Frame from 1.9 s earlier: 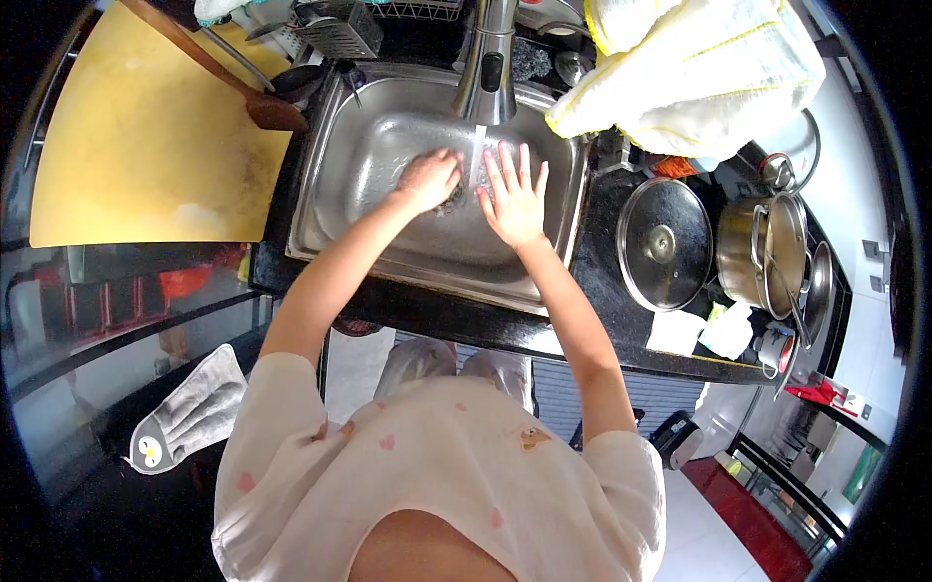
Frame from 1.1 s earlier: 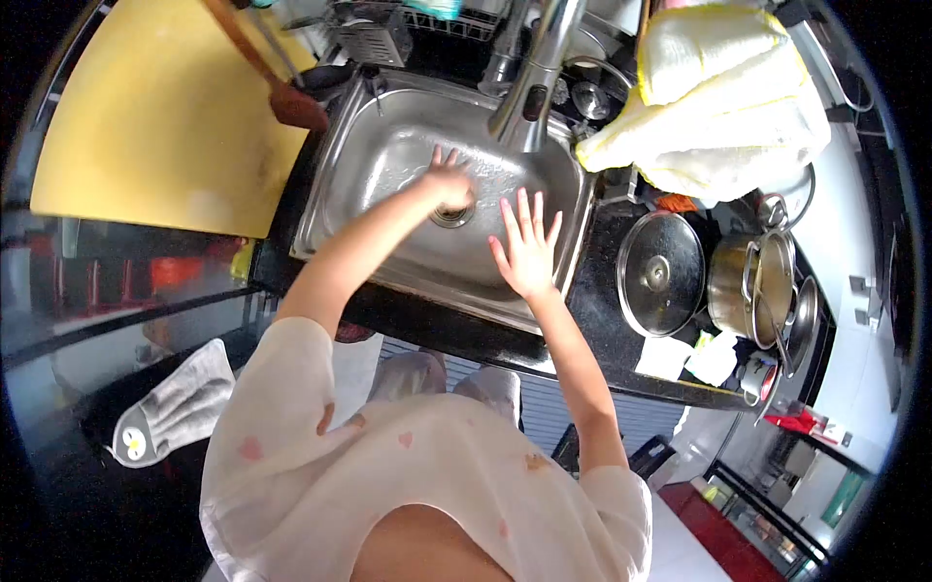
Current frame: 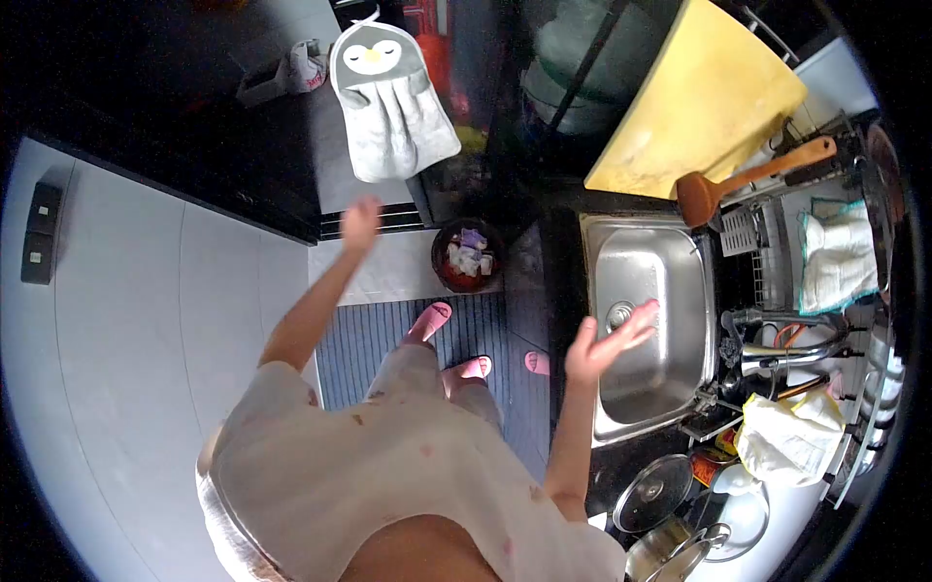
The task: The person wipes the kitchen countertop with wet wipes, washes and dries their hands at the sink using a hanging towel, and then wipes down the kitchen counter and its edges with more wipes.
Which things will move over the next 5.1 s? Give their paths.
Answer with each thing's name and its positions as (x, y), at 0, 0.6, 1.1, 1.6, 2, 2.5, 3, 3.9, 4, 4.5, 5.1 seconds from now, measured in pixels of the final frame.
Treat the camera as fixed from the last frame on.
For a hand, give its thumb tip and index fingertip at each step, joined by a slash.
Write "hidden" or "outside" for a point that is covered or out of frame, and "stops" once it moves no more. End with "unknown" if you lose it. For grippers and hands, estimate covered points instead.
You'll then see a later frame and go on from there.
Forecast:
gray penguin hand towel: (390, 105) (406, 119) (395, 109) (397, 107) (382, 103) (382, 105) (384, 102) (396, 101) stops
white wet wipe: (588, 534) (588, 534) (588, 534) (588, 534) (588, 534) (588, 534) (588, 534) (588, 546) (603, 572) outside outside
left hand: (379, 200)/(379, 209) (389, 146)/(419, 148) (386, 147)/(414, 150) (390, 146)/(416, 143) (384, 141)/(411, 136) (367, 145)/(403, 153) (377, 194)/(375, 196) (486, 362)/(478, 361) (508, 387)/(500, 386) outside outside
right hand: (590, 316)/(644, 305) (365, 200)/(387, 157) (371, 187)/(399, 145) (467, 163)/(458, 142) (467, 160)/(446, 134) (414, 169)/(433, 142) (512, 397)/(518, 359) (589, 556)/(598, 549) outside/(604, 579) outside outside

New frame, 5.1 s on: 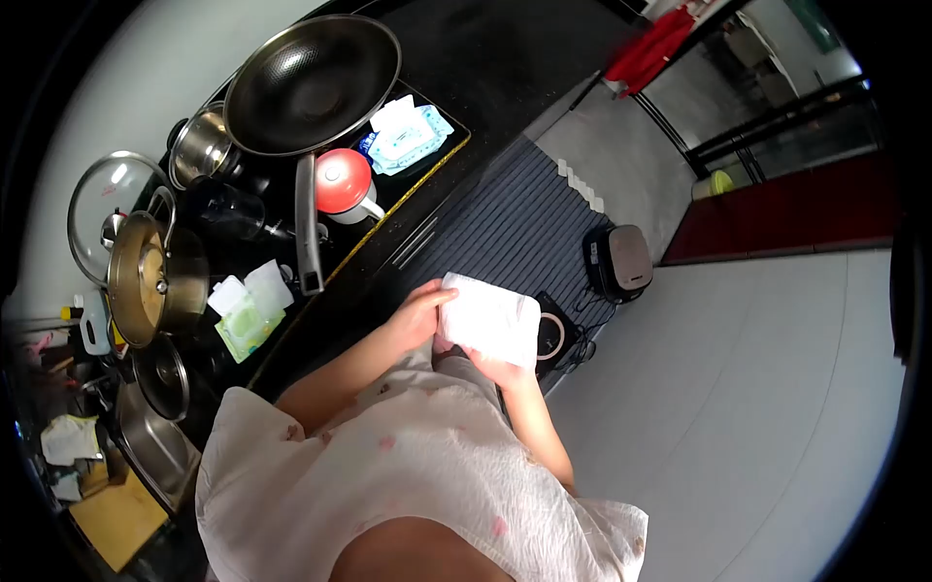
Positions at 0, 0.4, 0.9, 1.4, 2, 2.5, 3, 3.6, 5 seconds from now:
white wet wipe: (489, 320) (489, 212) (419, 332) (266, 485) (187, 432) (204, 400) (212, 418) (220, 420) (239, 406)
left hand: (451, 291)/(464, 284) (455, 209)/(461, 205) (396, 360)/(398, 329) (257, 507)/(252, 491) (199, 432)/(184, 424) (224, 414)/(206, 400) (230, 439)/(216, 421) (237, 440)/(224, 421) (263, 408)/(240, 403)
right hand: (499, 314)/(479, 293) (525, 166)/(487, 187) (399, 309)/(400, 328) (277, 410)/(286, 417) (280, 383)/(292, 388) (291, 390)/(305, 395) (290, 400)/(303, 405) (293, 399)/(306, 406) (364, 336)/(368, 347)

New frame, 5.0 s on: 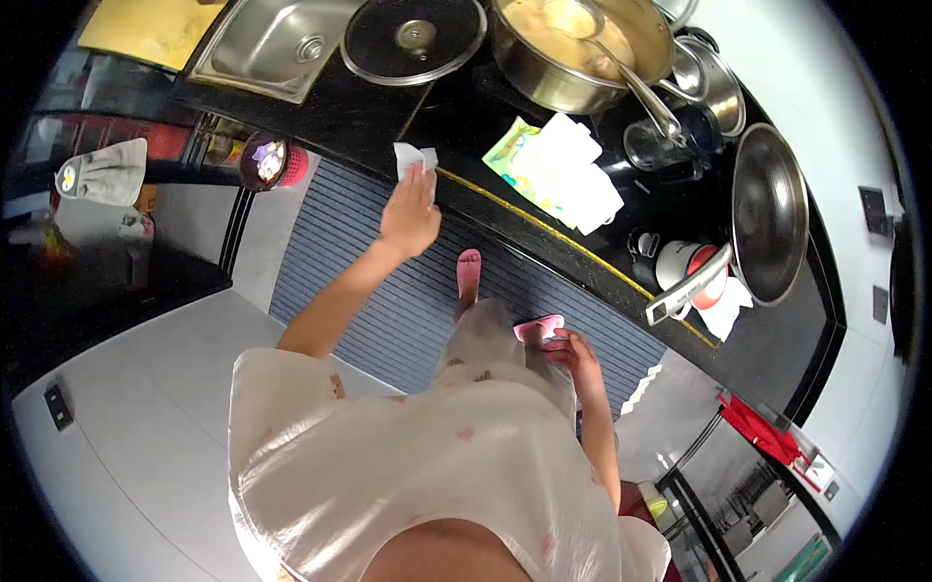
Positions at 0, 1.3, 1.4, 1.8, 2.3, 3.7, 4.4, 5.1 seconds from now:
white wet wipe: (415, 164) (668, 313) (669, 313) (718, 359) (739, 363) (748, 347) (781, 288) (797, 290)
left hand: (434, 208)/(427, 172) (651, 352)/(666, 324) (651, 350)/(669, 325) (699, 385)/(715, 367) (726, 390)/(738, 371) (747, 360)/(751, 343) (777, 309)/(781, 291) (789, 309)/(795, 296)
right hand: (575, 335)/(556, 333) (672, 413)/(661, 406) (674, 413)/(663, 406) (689, 421)/(680, 412) (733, 426)/(724, 421) (751, 428)/(742, 427) (753, 421)/(743, 420) (756, 420)/(747, 418)

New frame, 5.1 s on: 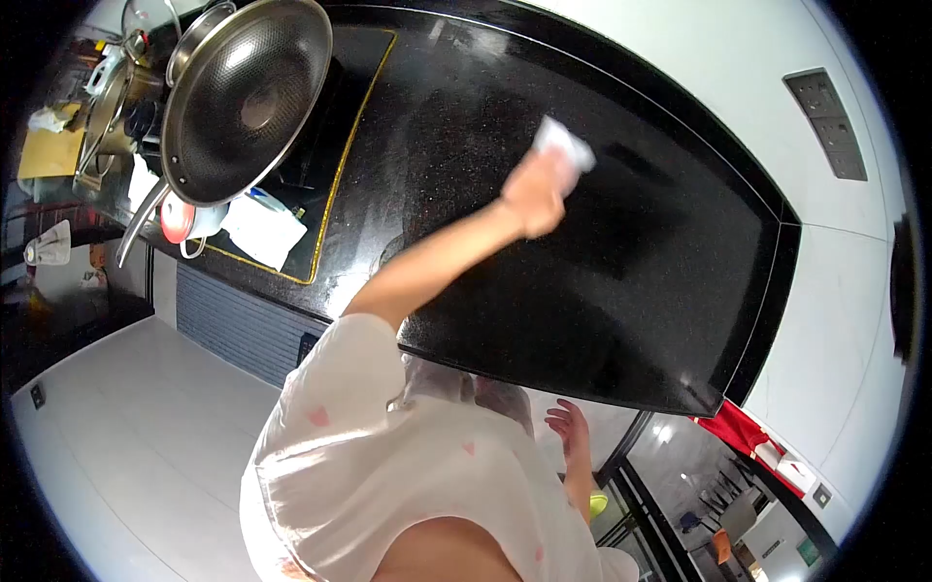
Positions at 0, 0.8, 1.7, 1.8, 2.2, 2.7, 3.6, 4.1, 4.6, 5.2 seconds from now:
white wet wipe: (561, 150) (445, 93) (475, 37) (492, 76) (363, 241) (449, 116) (499, 37) (444, 23) (588, 246) (594, 279)
left hand: (553, 191)/(565, 163) (452, 134)/(453, 99) (490, 66)/(488, 40) (493, 116)/(504, 87) (373, 285)/(373, 246) (456, 164)/(457, 126) (524, 63)/(511, 34) (475, 44)/(457, 19) (558, 284)/(586, 264) (566, 315)/(594, 297)
right hand: (573, 407)/(559, 402) (557, 396)/(544, 392) (555, 408)/(541, 407) (557, 414)/(542, 412) (549, 403)/(538, 400) (557, 423)/(544, 419) (544, 425)/(532, 422) (552, 415)/(538, 413) (548, 425)/(536, 418) (584, 426)/(569, 421)

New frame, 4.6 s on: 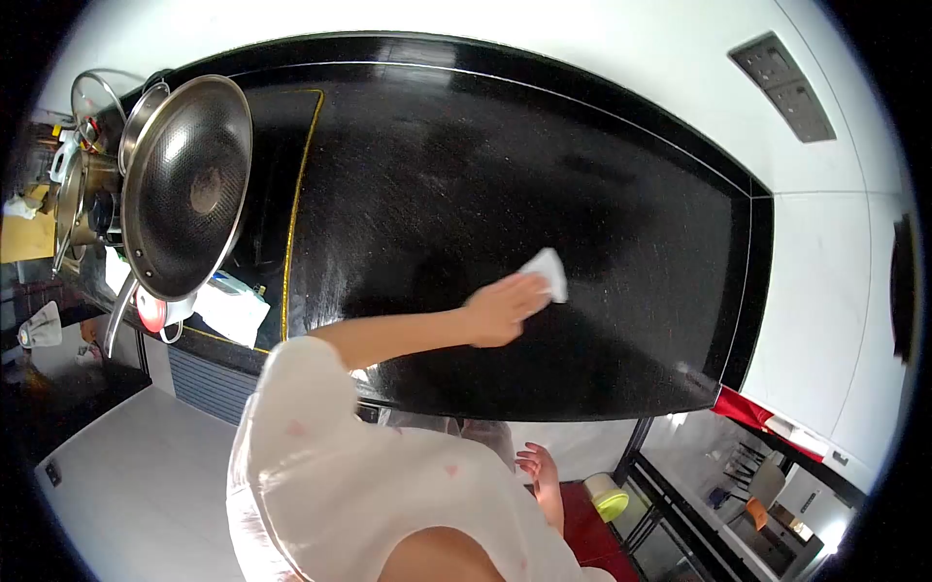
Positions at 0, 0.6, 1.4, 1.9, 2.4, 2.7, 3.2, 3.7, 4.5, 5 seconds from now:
white wet wipe: (543, 276) (555, 308) (358, 251) (442, 309) (625, 373) (455, 361) (571, 356) (620, 285) (624, 143) (397, 124)
left hand: (519, 320)/(544, 295) (532, 348)/(558, 326) (384, 279)/(370, 248) (458, 339)/(462, 305) (610, 411)/(633, 386) (477, 389)/(470, 359) (577, 392)/(581, 361) (607, 321)/(626, 294) (627, 176)/(630, 150) (417, 158)/(409, 125)
right hand: (539, 451)/(527, 445) (576, 445)/(561, 442) (621, 435)/(608, 434) (635, 430)/(624, 426) (636, 436)/(625, 431) (635, 434)/(624, 429) (643, 443)/(633, 438) (640, 447)/(630, 441) (601, 448)/(588, 443) (584, 436)/(569, 431)

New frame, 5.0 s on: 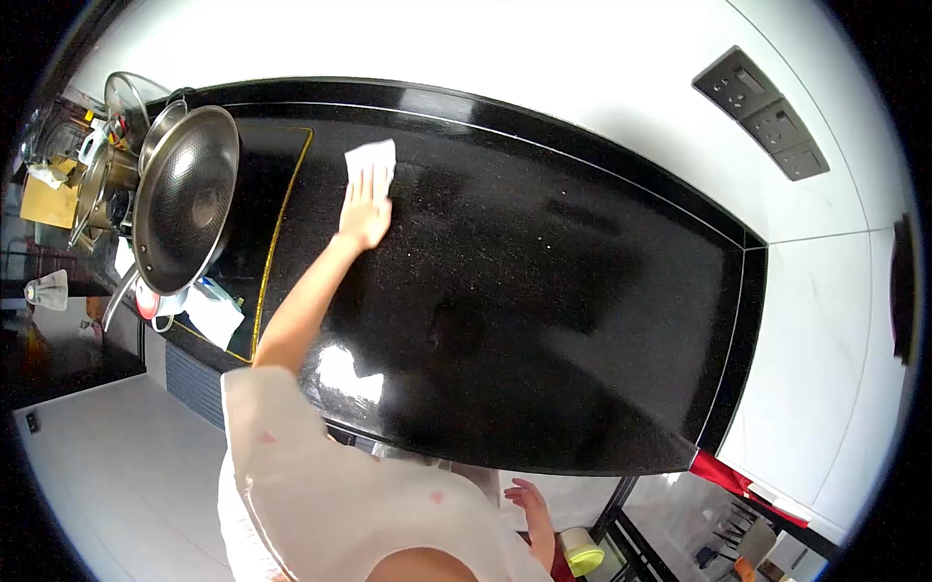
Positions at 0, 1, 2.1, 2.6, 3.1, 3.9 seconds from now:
white wet wipe: (370, 166) (681, 262) (640, 274) (521, 185) (445, 345) (500, 412)
left hand: (385, 199)/(381, 167) (676, 295)/(684, 270) (624, 302)/(639, 286) (518, 215)/(533, 193) (436, 391)/(459, 360) (503, 447)/(517, 419)
right hand: (524, 487)/(514, 480) (625, 504)/(607, 499) (561, 514)/(551, 505) (549, 494)/(539, 485) (523, 495)/(513, 486) (601, 501)/(592, 493)

